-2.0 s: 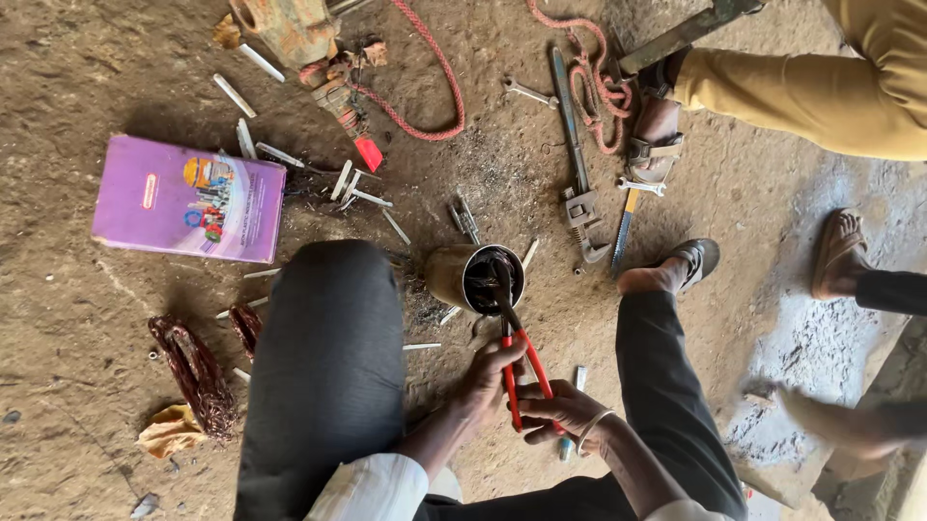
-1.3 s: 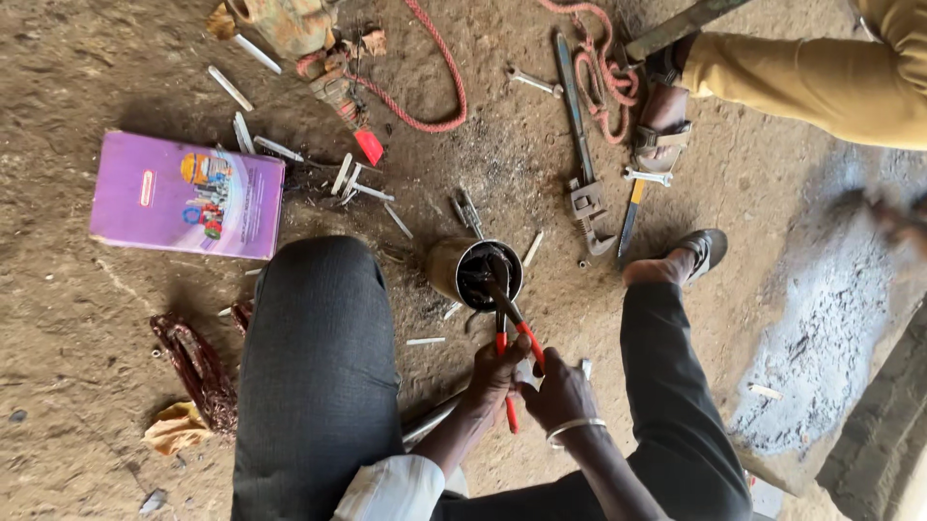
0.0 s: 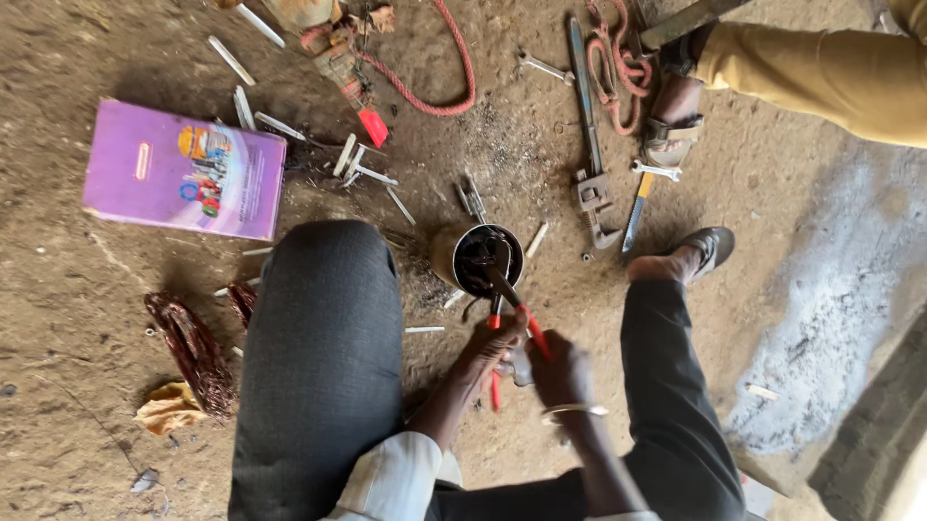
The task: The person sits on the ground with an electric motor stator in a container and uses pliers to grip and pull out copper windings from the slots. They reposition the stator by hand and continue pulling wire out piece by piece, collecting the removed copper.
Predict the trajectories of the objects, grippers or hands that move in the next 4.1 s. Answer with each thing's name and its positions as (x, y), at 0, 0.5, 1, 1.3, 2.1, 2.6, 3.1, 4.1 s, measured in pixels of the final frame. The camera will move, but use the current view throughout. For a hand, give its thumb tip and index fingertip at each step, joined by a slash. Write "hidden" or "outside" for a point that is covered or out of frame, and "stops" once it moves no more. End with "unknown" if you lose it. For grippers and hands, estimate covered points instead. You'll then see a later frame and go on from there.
red-handled pliers: (507, 305) (513, 310) (522, 324) (520, 324) (506, 306) (509, 313) (512, 298) (504, 300)
left hand: (531, 304)/(528, 330) (540, 306)/(528, 321) (565, 355)/(550, 355) (552, 358)/(527, 341) (535, 318)/(536, 332) (536, 324)/(543, 331) (543, 326)/(531, 330) (533, 325)/(499, 337)
right hand: (534, 335)/(541, 343) (517, 363)/(499, 353) (546, 389)/(518, 375) (532, 393)/(513, 373) (494, 337)/(510, 315) (500, 346)/(515, 325) (512, 356)/(537, 332) (522, 342)/(546, 347)

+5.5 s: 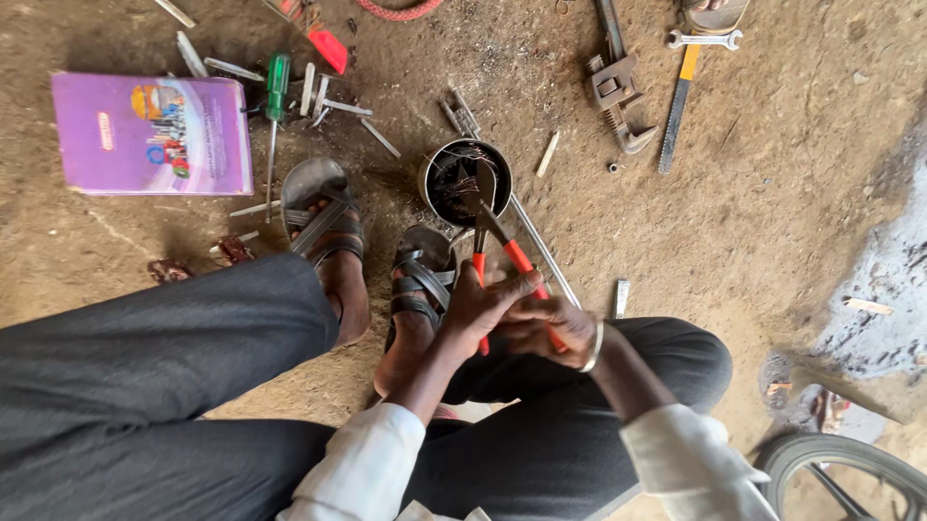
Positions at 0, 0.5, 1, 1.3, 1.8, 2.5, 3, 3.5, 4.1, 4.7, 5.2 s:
red-handled pliers: (492, 243) (488, 254) (497, 255) (490, 255) (465, 247) (451, 268) (453, 270) (460, 264) (464, 249) (452, 266) (465, 258)
left hand: (534, 280)/(528, 286) (515, 291)/(499, 295) (532, 249)/(517, 276) (517, 253)/(505, 265) (508, 242)/(493, 251) (484, 296)/(450, 284) (493, 293)/(475, 290) (487, 289)/(479, 290) (496, 265)/(487, 260) (479, 290)/(470, 289) (474, 287)/(496, 274)
right hand: (513, 309)/(492, 306) (492, 341)/(459, 318) (514, 311)/(488, 320) (510, 310)/(510, 301) (492, 260)/(492, 262) (459, 356)/(436, 341) (448, 337)/(449, 324) (467, 324)/(491, 304) (469, 297)/(451, 303) (447, 336)/(427, 320) (464, 314)/(481, 303)

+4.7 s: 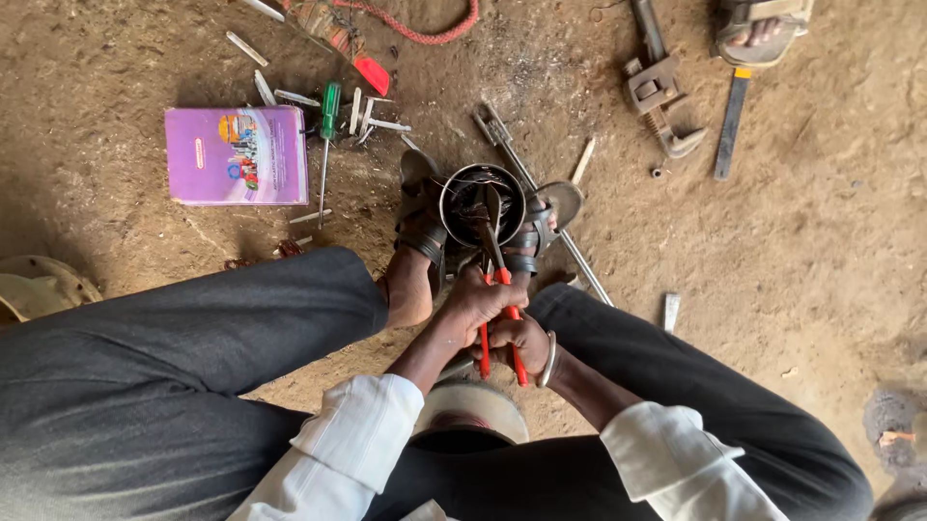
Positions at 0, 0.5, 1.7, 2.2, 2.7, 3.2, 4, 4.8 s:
red-handled pliers: (494, 268) (502, 258) (501, 273) (490, 276) (480, 280) (492, 249) (489, 266) (493, 275)
left hand: (518, 292)/(510, 291) (508, 286)/(534, 274) (516, 300)/(519, 292) (519, 311)/(507, 309) (493, 308)/(505, 281) (517, 275)/(497, 260) (508, 286)/(506, 268) (532, 300)/(529, 281)
right hand: (488, 338)/(469, 322) (501, 315)/(521, 305) (505, 323)/(490, 323) (479, 355)/(473, 337) (454, 341)/(464, 323) (506, 285)/(500, 286) (492, 310)/(498, 294) (462, 319)/(464, 297)

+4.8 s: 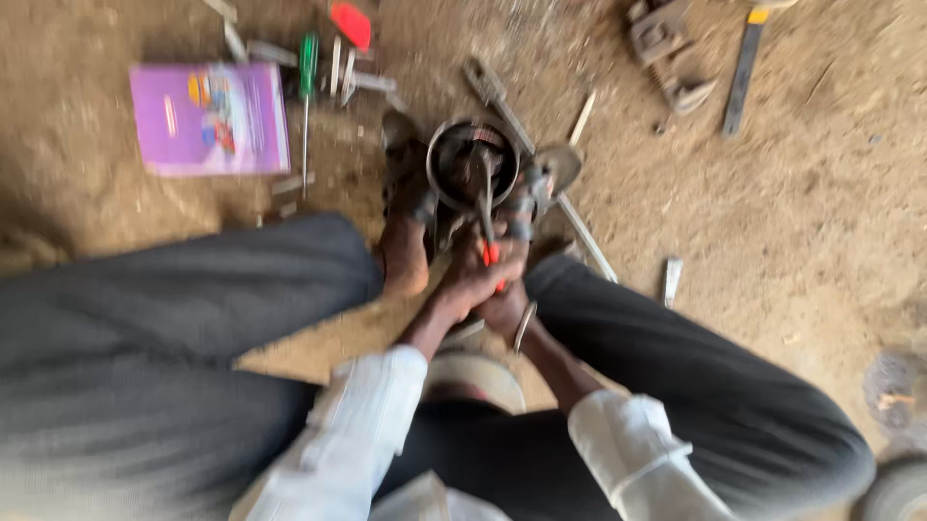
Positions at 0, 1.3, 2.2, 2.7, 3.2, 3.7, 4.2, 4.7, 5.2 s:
red-handled pliers: (488, 239) (512, 227) (518, 219) (634, 190) (637, 176) stops
left hand: (530, 264)/(526, 245) (487, 132)/(492, 135) (465, 105)/(466, 105) outside/(388, 1) (291, 59)/(299, 27) (432, 242)/(454, 172) (475, 246)/(486, 191) (473, 241)/(474, 212) (447, 247)/(472, 192)
right hand: (457, 286)/(458, 263) (512, 272)/(496, 283) (515, 251)/(499, 262) (610, 173)/(645, 169) (598, 237)/(607, 214) (539, 260)/(567, 231) (485, 200)/(527, 134) (511, 178)/(517, 137) (479, 179)/(516, 137)

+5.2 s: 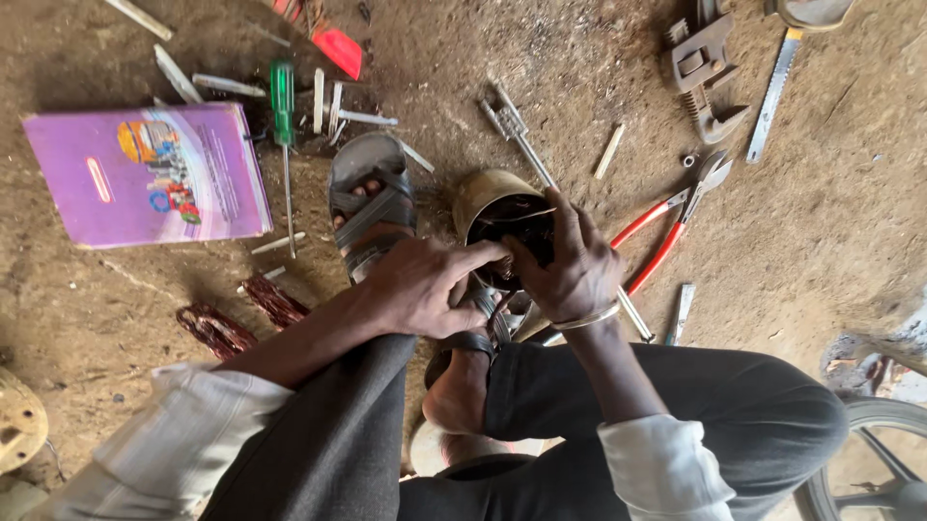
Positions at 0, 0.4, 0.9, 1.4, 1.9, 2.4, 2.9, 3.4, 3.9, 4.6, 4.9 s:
cylindrical motor stator with copper windings: (508, 229) (507, 232) (502, 229) (491, 229) (496, 233) (504, 234) (495, 232) (502, 225) (533, 258) (493, 256) (526, 269)
left hand: (480, 317)/(501, 250) (441, 325)/(471, 276) (457, 327)/(480, 268) (439, 298)/(446, 273) (452, 283)/(468, 199) (484, 226)/(489, 184) (420, 262)/(425, 229) (493, 211)/(497, 180) (552, 247)/(553, 217) (496, 233)/(503, 209) (544, 256)/(555, 232)
right hand: (509, 236)/(553, 189) (549, 218)/(551, 199) (537, 212)/(540, 193) (520, 223)/(533, 193) (457, 309)/(546, 217) (469, 299)/(540, 209) (492, 318)/(567, 240) (443, 232)/(473, 232) (509, 307)/(525, 305) (466, 314)/(483, 308) (508, 325)/(519, 321)

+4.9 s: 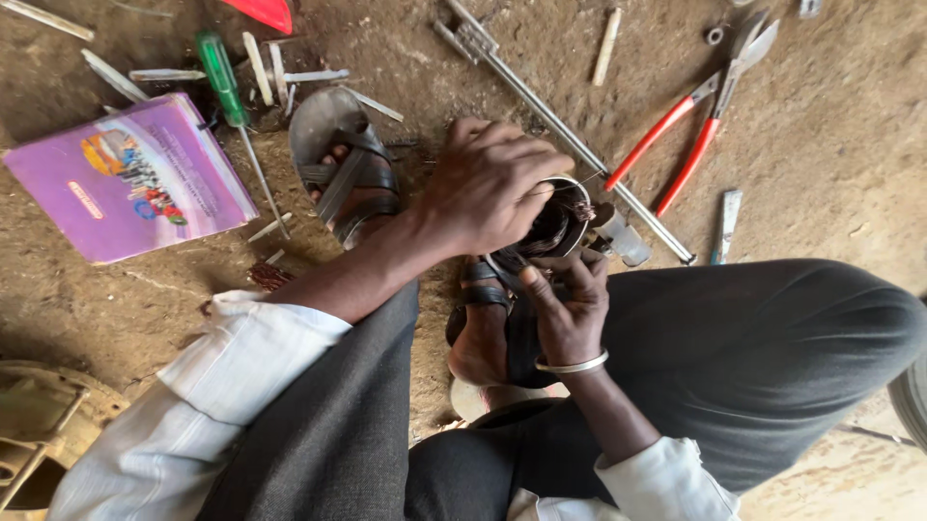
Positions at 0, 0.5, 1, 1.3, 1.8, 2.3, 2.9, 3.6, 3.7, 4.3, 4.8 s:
cylindrical motor stator with copper windings: (533, 210) (544, 196) (537, 193) (538, 195) (539, 197) (480, 199) (482, 195) (479, 193) (478, 193) (483, 181) (520, 159)
left hand: (550, 192)/(562, 161) (553, 161)/(565, 137) (541, 161)/(551, 134) (543, 164)/(554, 135) (539, 164)/(550, 143) (475, 182)/(492, 140) (473, 269)/(496, 147) (462, 217)/(486, 151) (458, 214)/(485, 150) (469, 258)/(455, 121) (485, 160)/(483, 104)
right hand: (522, 274)/(536, 266) (540, 252)/(558, 243) (529, 251)/(549, 242) (534, 253)/(550, 246) (535, 257)/(555, 245) (518, 236)/(529, 201) (520, 232)/(528, 196) (518, 235)/(527, 195) (519, 232)/(527, 193) (530, 213)/(536, 167) (500, 233)/(589, 118)

